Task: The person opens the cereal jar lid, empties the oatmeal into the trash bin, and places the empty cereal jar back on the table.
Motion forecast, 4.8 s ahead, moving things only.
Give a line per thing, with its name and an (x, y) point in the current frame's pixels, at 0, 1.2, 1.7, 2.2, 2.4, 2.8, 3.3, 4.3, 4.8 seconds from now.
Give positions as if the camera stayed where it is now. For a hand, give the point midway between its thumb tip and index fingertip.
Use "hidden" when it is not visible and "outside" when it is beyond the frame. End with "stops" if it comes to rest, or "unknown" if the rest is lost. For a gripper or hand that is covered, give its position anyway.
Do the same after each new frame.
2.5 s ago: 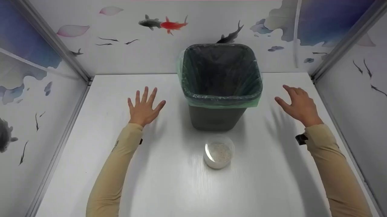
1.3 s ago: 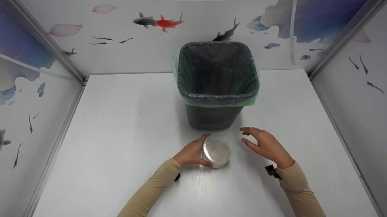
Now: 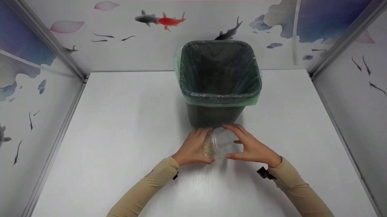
clear plastic cereal jar: (212, 144) (210, 143) (208, 148) (206, 142) (207, 142) (207, 143) (208, 150) (196, 142) (189, 137)
round translucent jar lid: (224, 142) (223, 143) (219, 149) (217, 141) (217, 141) (218, 141) (219, 149) (243, 141) (262, 139)
left hand: (216, 145) (218, 142) (214, 148) (211, 142) (211, 142) (213, 144) (213, 149) (198, 142) (191, 139)
right hand: (227, 141) (220, 143) (217, 154) (222, 142) (223, 140) (217, 139) (218, 154) (241, 145) (262, 138)

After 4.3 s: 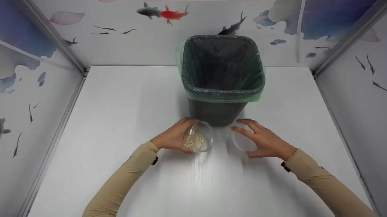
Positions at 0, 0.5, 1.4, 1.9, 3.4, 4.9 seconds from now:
clear plastic cereal jar: (197, 137) (190, 133) (187, 132) (185, 132) (181, 134) (158, 97)
round translucent jar lid: (244, 138) (263, 136) (274, 132) stops
right hand: (242, 141) (263, 135) (270, 134) (272, 116) (261, 66) (263, 70)

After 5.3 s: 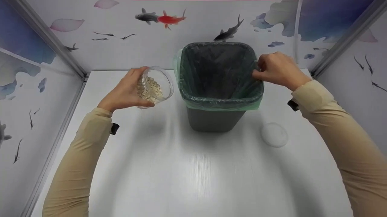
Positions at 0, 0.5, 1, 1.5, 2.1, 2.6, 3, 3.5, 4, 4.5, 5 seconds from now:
clear plastic cereal jar: (154, 86) (155, 68) (163, 58) (175, 54) (177, 52) (183, 53) (186, 52) (188, 50) (191, 51) (193, 50) (194, 50)
left hand: (156, 88) (157, 71) (164, 61) (176, 57) (181, 54) (186, 54) (189, 54) (190, 51) (193, 51) (195, 48) (197, 45)

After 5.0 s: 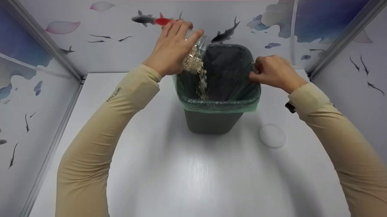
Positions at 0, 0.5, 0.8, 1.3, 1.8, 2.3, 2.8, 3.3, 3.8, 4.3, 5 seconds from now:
clear plastic cereal jar: (191, 52) (194, 51) (195, 52) (196, 54) (197, 56) (198, 57) (198, 58) (198, 58) (198, 59) (199, 60) (201, 61)
left hand: (193, 47) (196, 47) (196, 50) (197, 52) (199, 55) (202, 57) (202, 57) (203, 60) stops

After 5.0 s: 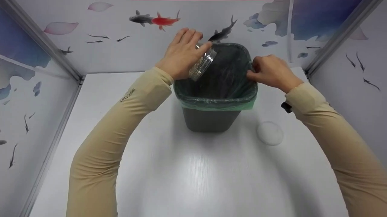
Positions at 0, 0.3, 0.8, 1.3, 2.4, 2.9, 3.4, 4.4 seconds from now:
left hand: (202, 59) (203, 61) (202, 57) (202, 55) (206, 55) stops

